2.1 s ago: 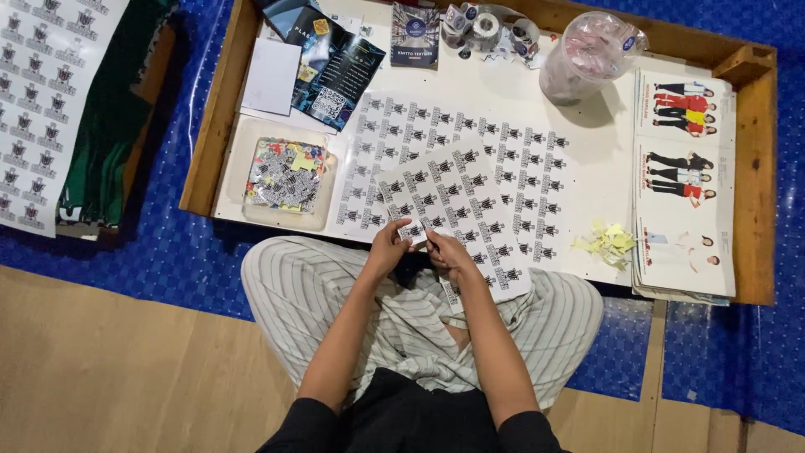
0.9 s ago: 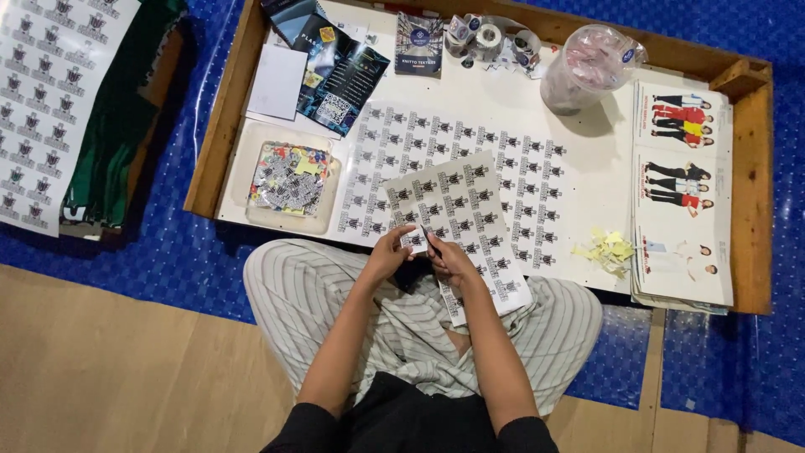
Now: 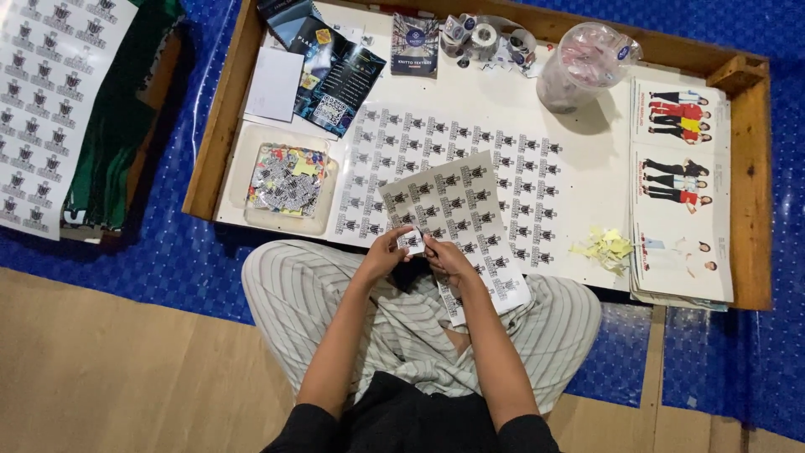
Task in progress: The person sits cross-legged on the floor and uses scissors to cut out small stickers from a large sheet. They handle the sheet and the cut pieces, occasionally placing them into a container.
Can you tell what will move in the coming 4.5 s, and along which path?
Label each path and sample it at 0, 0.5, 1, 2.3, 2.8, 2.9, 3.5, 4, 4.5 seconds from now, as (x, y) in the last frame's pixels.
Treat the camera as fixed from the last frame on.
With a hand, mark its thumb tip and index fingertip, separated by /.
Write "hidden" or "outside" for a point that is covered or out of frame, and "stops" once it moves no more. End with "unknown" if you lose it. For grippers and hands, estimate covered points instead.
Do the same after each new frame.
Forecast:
small black scissors: (425, 245) (424, 245) (450, 234) (435, 233) (457, 233) (459, 233) (470, 239) (471, 259) (467, 264)
white logo sticker sheet: (457, 232) (455, 236) (451, 242) (459, 211) (466, 207) stops
small square logo sticker: (410, 243) (409, 244) (403, 245) (392, 228) (389, 226) (390, 227) (410, 234) (442, 261) (422, 254)
left hand: (404, 252)/(409, 229) (403, 252)/(409, 229) (403, 248)/(407, 231) (390, 231)/(393, 218) (387, 228)/(387, 217) (390, 226)/(390, 216) (408, 235)/(405, 233) (447, 272)/(431, 250) (428, 258)/(417, 250)
right hand: (427, 234)/(433, 256) (426, 236)/(433, 257) (443, 235)/(439, 252) (432, 240)/(432, 229) (453, 240)/(453, 225) (454, 239)/(453, 228) (460, 240)/(456, 247) (452, 258)/(456, 259) (466, 266)/(454, 274)

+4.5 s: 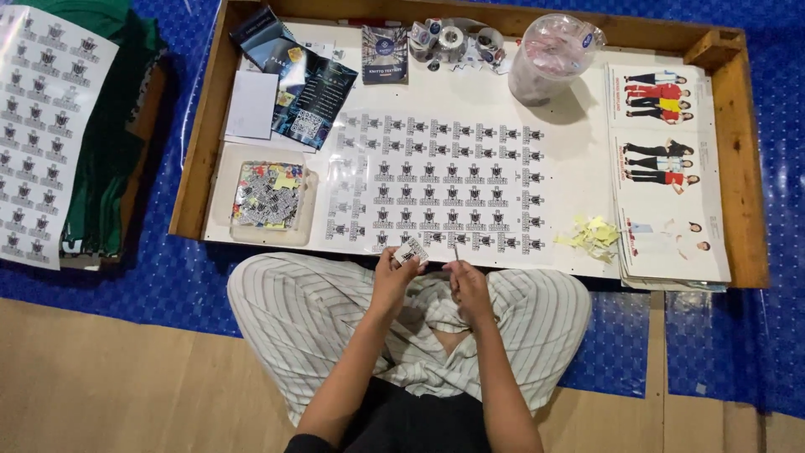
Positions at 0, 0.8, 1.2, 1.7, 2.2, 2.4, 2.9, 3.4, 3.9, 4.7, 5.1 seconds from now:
small black scissors: (457, 259) (435, 283) (437, 281) (438, 281) (439, 282) (439, 282) (436, 281) (437, 280) (437, 284) (440, 290) (442, 292)
small square logo sticker: (410, 253) (419, 258) (423, 259) (422, 261) (422, 262) (422, 262) (418, 259) (419, 261) (419, 261) (424, 263) (426, 264)
left hand: (416, 257)/(406, 249) (427, 257)/(416, 259) (428, 262)/(419, 262) (428, 262)/(415, 257) (430, 263)/(419, 257) (430, 263)/(419, 256) (425, 262)/(416, 254) (426, 263)/(416, 255) (427, 263)/(417, 256) (432, 266)/(421, 260) (434, 266)/(424, 261)
right hand: (456, 262)/(445, 270) (442, 273)/(429, 292) (443, 275)/(432, 296) (445, 274)/(435, 297) (448, 273)/(440, 297) (445, 273)/(436, 294) (440, 283)/(427, 297) (444, 282)/(433, 307) (445, 284)/(435, 311) (447, 283)/(441, 308) (450, 282)/(443, 308)

